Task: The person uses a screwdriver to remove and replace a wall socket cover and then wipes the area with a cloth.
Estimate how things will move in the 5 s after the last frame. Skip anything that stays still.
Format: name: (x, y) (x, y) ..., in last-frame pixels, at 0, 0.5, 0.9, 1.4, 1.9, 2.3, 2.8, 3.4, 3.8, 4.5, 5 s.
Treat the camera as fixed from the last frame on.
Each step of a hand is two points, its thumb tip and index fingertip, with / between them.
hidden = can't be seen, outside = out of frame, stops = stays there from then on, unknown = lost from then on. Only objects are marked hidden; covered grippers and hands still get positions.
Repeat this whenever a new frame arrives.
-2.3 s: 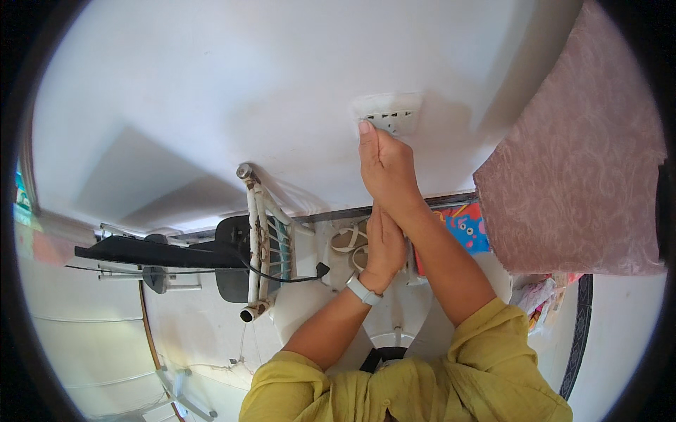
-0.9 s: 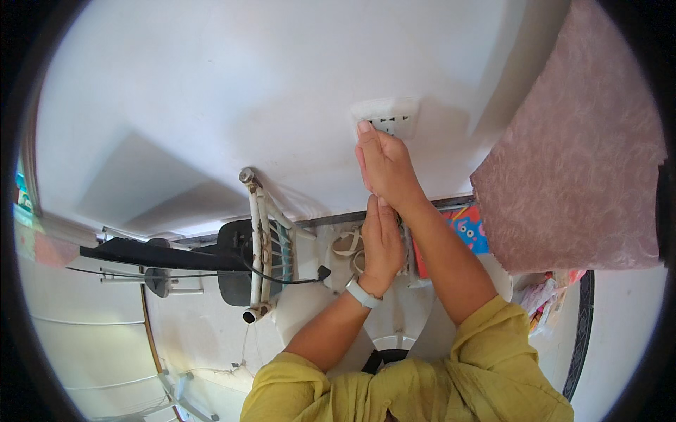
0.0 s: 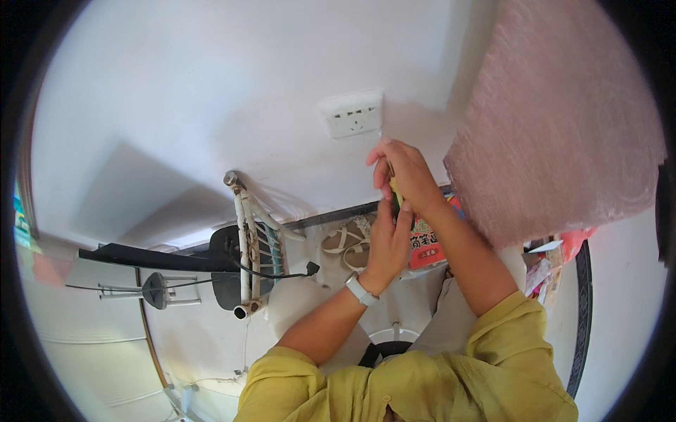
green and yellow screwdriver: (396, 190) (393, 178) (377, 125) hidden hidden hidden hidden hidden hidden hidden hidden
grey cloth: hidden (404, 243) (382, 225) (382, 198) (405, 204) (404, 191) (411, 203) (400, 205) (403, 208) (404, 205) (403, 200)
left hand: (403, 204)/(399, 189) (394, 197)/(401, 191) (362, 163)/(355, 161) (365, 129)/(374, 136) (375, 131)/(390, 128) (374, 122)/(390, 120) (380, 134)/(394, 129) (375, 142)/(391, 138) (377, 136)/(392, 135) stops
right hand: (385, 140)/(374, 166) (386, 157)/(373, 133) (391, 151)/(381, 122) (383, 145)/(379, 119) (389, 139)/(384, 120) (388, 132)/(383, 109) (389, 141)/(383, 119) (385, 148)/(382, 123) (389, 142)/(384, 118) stops

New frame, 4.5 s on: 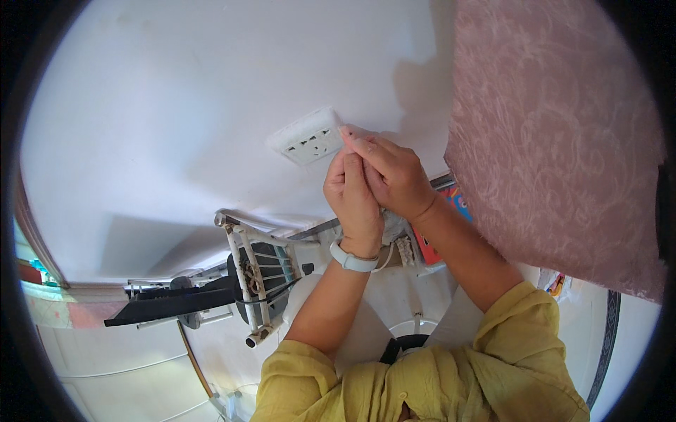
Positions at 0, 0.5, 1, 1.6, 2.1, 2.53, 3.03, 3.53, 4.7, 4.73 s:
left hand: (350, 152)/(366, 143) (349, 151)/(367, 144) (351, 143)/(368, 133) (346, 151)/(363, 142) (350, 147)/(369, 139) (341, 142)/(361, 132) (359, 153)/(374, 148) (352, 157)/(367, 146) (332, 158)/(341, 154) (330, 157)/(334, 155)
right hand: (363, 156)/(348, 133) (361, 155)/(347, 129) (364, 150)/(349, 126) (355, 159)/(342, 133) (360, 152)/(347, 124) (356, 150)/(335, 123) (368, 154)/(357, 128) (366, 159)/(349, 141) (359, 138)/(358, 130) (361, 136)/(361, 126)

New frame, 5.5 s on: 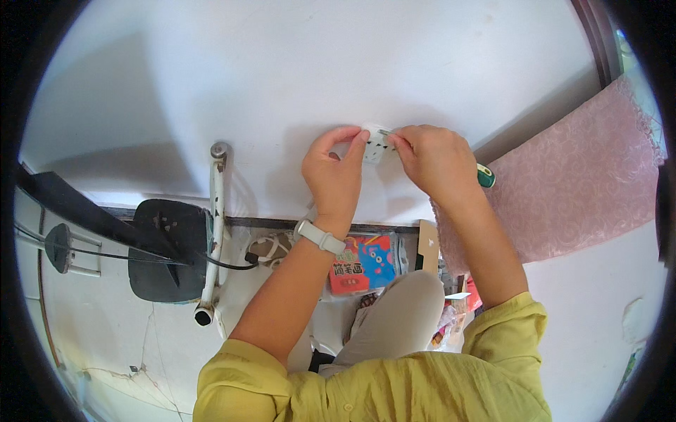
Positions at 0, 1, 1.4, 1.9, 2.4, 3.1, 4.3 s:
green and yellow screwdriver: (444, 157) (447, 164) (445, 161) (439, 152) (400, 147) (365, 148) (371, 147)
grey cloth: (311, 211) (302, 215) (298, 221) (310, 230) (296, 243) (299, 244) (305, 243)
left hand: (363, 134)/(356, 131) (361, 134)/(355, 131) (365, 136)/(358, 131) (356, 140)/(349, 142) (346, 146)/(343, 151) (346, 150)/(349, 154) (348, 153)/(349, 155)
right hand: (397, 140)/(405, 144) (407, 142)/(417, 148) (396, 141)/(413, 149) (385, 133)/(403, 139) (386, 143)/(395, 147) (364, 152)/(368, 158) (371, 153)/(377, 161)

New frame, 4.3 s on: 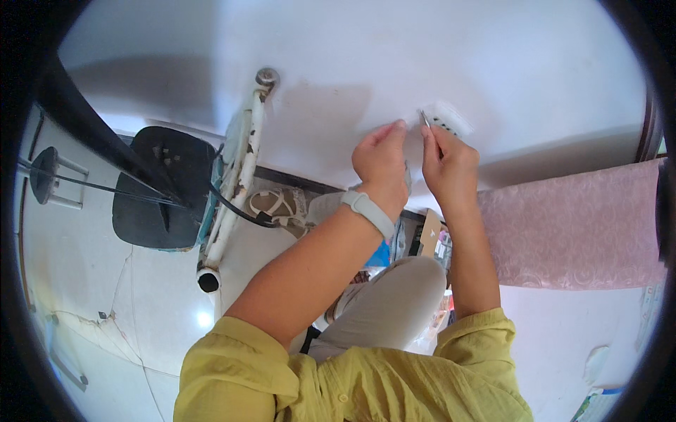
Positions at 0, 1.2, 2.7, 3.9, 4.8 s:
green and yellow screwdriver: (428, 124) (417, 140) (429, 130) (440, 129) (425, 159)
grey cloth: (327, 208) (329, 210) (334, 208) (336, 209) (334, 234)
left hand: (400, 124)/(398, 126) (399, 126)/(396, 125) (401, 128)/(401, 131) (400, 124)/(399, 127) (415, 155)/(413, 170)
right hand: (427, 131)/(429, 141) (419, 143)/(425, 156) (430, 138)/(431, 148) (438, 135)/(438, 141) (421, 129)/(407, 130)

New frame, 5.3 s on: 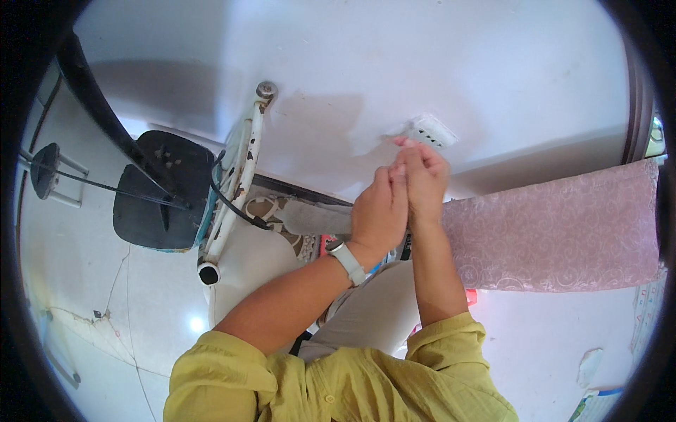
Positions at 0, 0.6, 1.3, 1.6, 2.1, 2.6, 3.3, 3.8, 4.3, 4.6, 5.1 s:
green and yellow screwdriver: (406, 171) (402, 161) (417, 167) (412, 164) (415, 166) (404, 162) (414, 161) (418, 179) (409, 173) (408, 177) (405, 177)
grey cloth: (319, 219) (329, 234) (322, 228) (330, 229) (317, 223) (328, 232) (322, 227) (331, 228) (322, 222) (323, 230) (321, 225)
left hand: (401, 168)/(392, 180) (401, 170)/(395, 176) (411, 175)/(406, 171) (408, 172)/(402, 177) (408, 174)/(402, 176) (399, 169)/(392, 177) (402, 167)/(395, 179) (411, 173)/(406, 177) (403, 170)/(400, 176) (400, 171)/(396, 183) (397, 170)/(394, 181)
right hand: (411, 140)/(398, 140) (402, 132)/(385, 141) (427, 139)/(410, 141) (412, 133)/(394, 140) (418, 133)/(397, 139) (402, 131)/(385, 140) (409, 131)/(394, 142) (411, 132)/(395, 145) (407, 131)/(395, 144) (403, 136)/(388, 148) (398, 135)/(386, 148)

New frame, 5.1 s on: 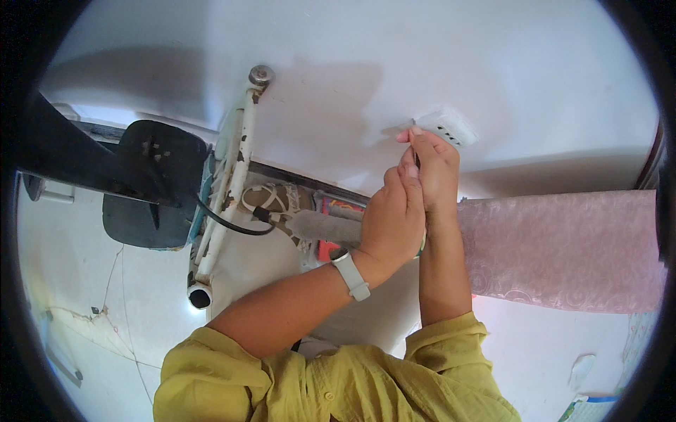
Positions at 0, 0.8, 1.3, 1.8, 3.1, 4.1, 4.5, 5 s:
green and yellow screwdriver: (419, 177) (415, 185) (419, 187) (416, 206) (418, 190) (425, 173) (438, 174) (412, 155)
grey cloth: (324, 227) (324, 228) (328, 233) (334, 235) hidden (332, 214) (333, 210) hidden
left hand: (411, 170)/(406, 180) (417, 174)/(409, 183) (413, 173)/(408, 186) (409, 182)/(405, 195) (413, 169)/(409, 175) (425, 174)/(421, 158) (428, 179)/(421, 155) (410, 167)/(405, 144)
right hand: (413, 129)/(399, 143) (417, 130)/(399, 142) (414, 131)/(399, 146) (405, 148)/(395, 161) (425, 127)/(403, 136) (436, 136)/(421, 140) (447, 146)/(429, 150) (428, 134)/(409, 142)

